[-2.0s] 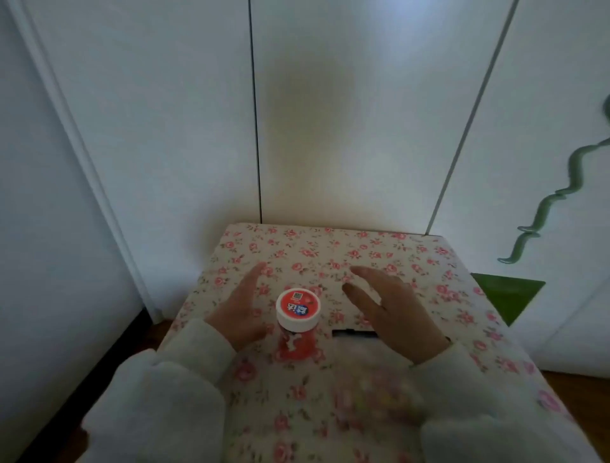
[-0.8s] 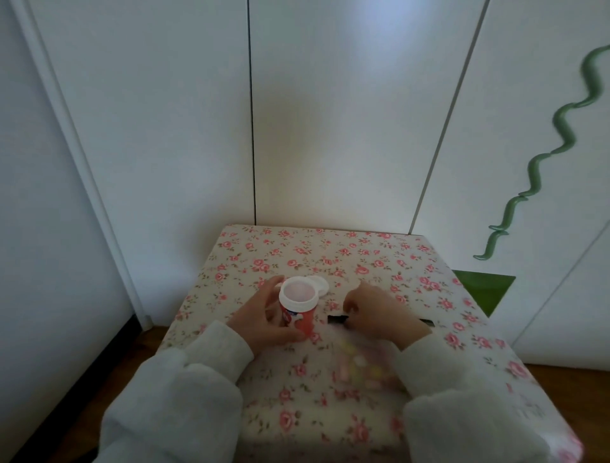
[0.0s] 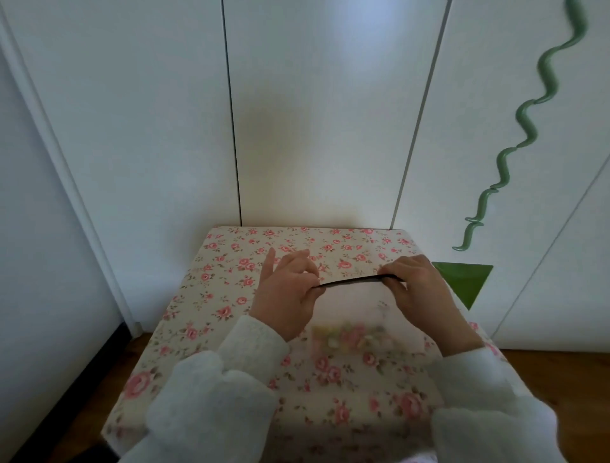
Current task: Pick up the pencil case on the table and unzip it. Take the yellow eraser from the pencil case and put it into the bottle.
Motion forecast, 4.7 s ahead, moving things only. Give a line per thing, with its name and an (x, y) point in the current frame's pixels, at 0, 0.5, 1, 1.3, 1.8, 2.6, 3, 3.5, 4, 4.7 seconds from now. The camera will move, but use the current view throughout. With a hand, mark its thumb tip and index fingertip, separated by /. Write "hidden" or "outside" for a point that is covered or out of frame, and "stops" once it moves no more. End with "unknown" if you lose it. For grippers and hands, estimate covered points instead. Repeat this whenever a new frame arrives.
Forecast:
translucent pencil case with black zipper: (360, 317) (355, 312) (354, 305) (350, 170) (226, 209) (214, 206) (188, 217) (221, 215) (222, 223) (232, 231)
left hand: (320, 280)/(318, 285) (323, 279)/(323, 285) (345, 293)/(339, 300) (274, 225)/(281, 240) (238, 221)/(253, 228) (224, 236)/(244, 235) (208, 230)/(234, 233) (198, 231)/(224, 231) (198, 238)/(228, 235) (209, 242)/(232, 249)
right hand: (384, 277)/(378, 274) (370, 256)/(376, 257) (359, 247)/(366, 254) (332, 182)/(327, 180) (258, 193)/(243, 185) (256, 217)/(251, 216) (197, 231)/(195, 205) (225, 249)/(228, 252) (219, 251)/(223, 249) (245, 234)/(245, 240)

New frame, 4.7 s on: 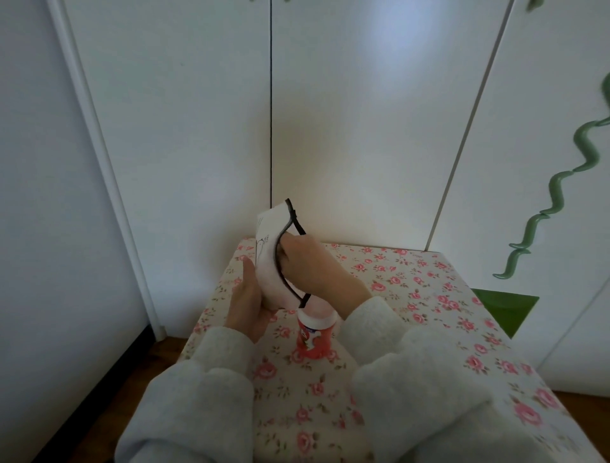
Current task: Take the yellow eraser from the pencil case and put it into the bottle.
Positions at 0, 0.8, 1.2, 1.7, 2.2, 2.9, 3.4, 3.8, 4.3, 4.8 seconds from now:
translucent pencil case with black zipper: (273, 250) (262, 254) stops
handful of small pastel erasers: hidden hidden hidden (318, 271) (339, 264) (319, 272) (305, 279) (304, 278) (307, 283) hidden
left hand: (244, 257)/(264, 264) (237, 269)/(259, 276) (240, 271)/(262, 274) stops
right hand: (282, 252)/(281, 257) (299, 273)/(314, 279) (303, 278)/(317, 283) (303, 262)/(314, 277) (331, 254)/(328, 255) (319, 236)/(315, 265) (287, 265)/(301, 284) (284, 266)/(299, 283) (285, 269)/(300, 286) (296, 261)/(303, 277)

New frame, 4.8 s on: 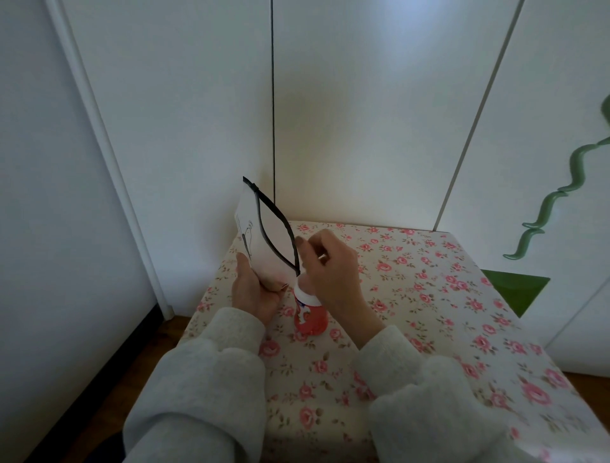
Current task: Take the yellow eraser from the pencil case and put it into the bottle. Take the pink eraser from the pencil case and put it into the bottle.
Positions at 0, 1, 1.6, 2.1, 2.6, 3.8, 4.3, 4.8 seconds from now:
translucent pencil case with black zipper: (263, 234) (301, 219) (295, 222) (276, 231) (266, 236) (269, 242) stops
handful of small pastel erasers: hidden hidden hidden (299, 228) (336, 244) (316, 265) (318, 271) hidden
left hand: (244, 252)/(269, 253) (256, 227)/(277, 227) (260, 226)/(285, 225) (256, 235)/(282, 241) (239, 244)/(264, 252) (248, 250)/(275, 255) stops
right hand: (299, 238)/(306, 255) (282, 251)/(289, 262) (278, 244)/(278, 249) (288, 224)/(293, 237) (317, 238)/(318, 242) (295, 262)/(313, 260) (291, 270)/(311, 268) (303, 260)/(317, 265)

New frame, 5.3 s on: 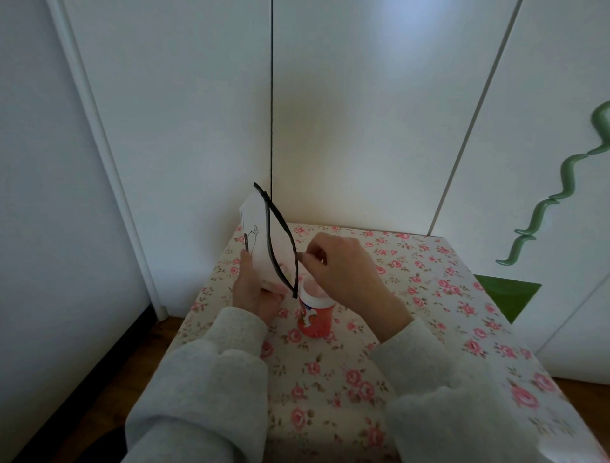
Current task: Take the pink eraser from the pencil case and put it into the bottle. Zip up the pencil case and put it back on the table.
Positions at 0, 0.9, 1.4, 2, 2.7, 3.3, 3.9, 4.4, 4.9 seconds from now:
translucent pencil case with black zipper: (267, 241) (303, 192) (332, 192) (354, 185) (353, 175) (270, 228) (270, 246) (276, 250) (275, 251)
handful of pink and yellow erasers: hidden (275, 241) (306, 238) (323, 253) (329, 253) (334, 249) hidden hidden (309, 262)
left hand: (244, 247)/(271, 253) (245, 208)/(261, 219) (269, 162)/(293, 189) (304, 138)/(304, 177) (296, 131)/(297, 167) (220, 231)/(238, 242) (222, 257)/(239, 263) (250, 274)/(223, 285) (227, 259)/(242, 263)
right hand: (297, 250)/(305, 254) (319, 234)/(319, 239) (317, 226)/(308, 219) (320, 234)/(324, 234) (323, 226)/(324, 220) (336, 211)/(336, 232) (285, 256)/(312, 272) (286, 253)/(309, 267) (281, 252)/(302, 265)

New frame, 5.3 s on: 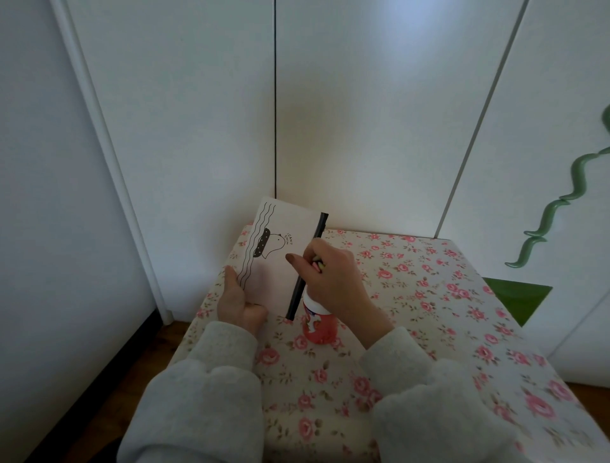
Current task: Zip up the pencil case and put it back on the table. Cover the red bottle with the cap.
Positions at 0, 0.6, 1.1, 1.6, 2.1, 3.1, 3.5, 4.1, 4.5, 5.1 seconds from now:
white bottle cap with red label: hidden hidden hidden hidden hidden hidden hidden (343, 290) (336, 287) (322, 282)
translucent pencil case with black zipper: (280, 256) (280, 256) (280, 256) (279, 255) (275, 249) (336, 296) (344, 285) (406, 328) (420, 333) (420, 333)
left hand: (236, 264)/(248, 265) (235, 263)/(251, 263) (232, 264)/(250, 265) (231, 264)/(245, 267) (229, 257)/(249, 257) (298, 210)/(297, 225) (287, 212)/(293, 232) (290, 289)/(292, 261) (332, 323)/(336, 284) (330, 319)/(334, 296)
right hand: (288, 254)/(306, 266) (285, 257)/(301, 268) (288, 260)/(301, 264) (297, 264)/(304, 264) (314, 228)/(319, 234) (328, 233)/(329, 242) (402, 252)/(394, 257) (447, 303)/(442, 295) (343, 283)/(341, 283) (315, 283)/(307, 273)

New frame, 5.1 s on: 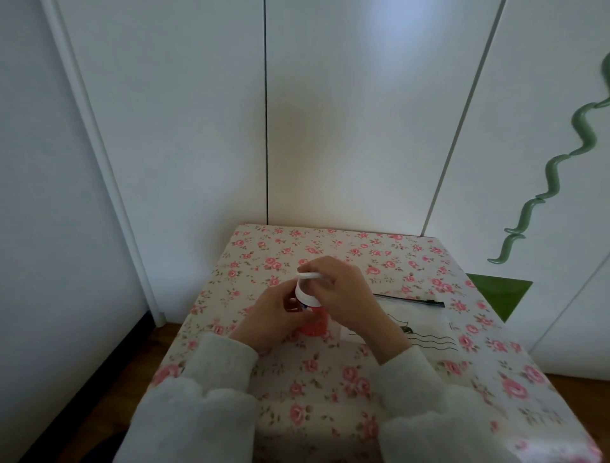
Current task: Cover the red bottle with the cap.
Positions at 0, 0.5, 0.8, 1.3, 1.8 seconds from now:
right hand: (305, 277)/(297, 269) (309, 296)/(302, 273) (309, 280)/(309, 266) (299, 295)/(305, 273) (303, 290)/(320, 255)

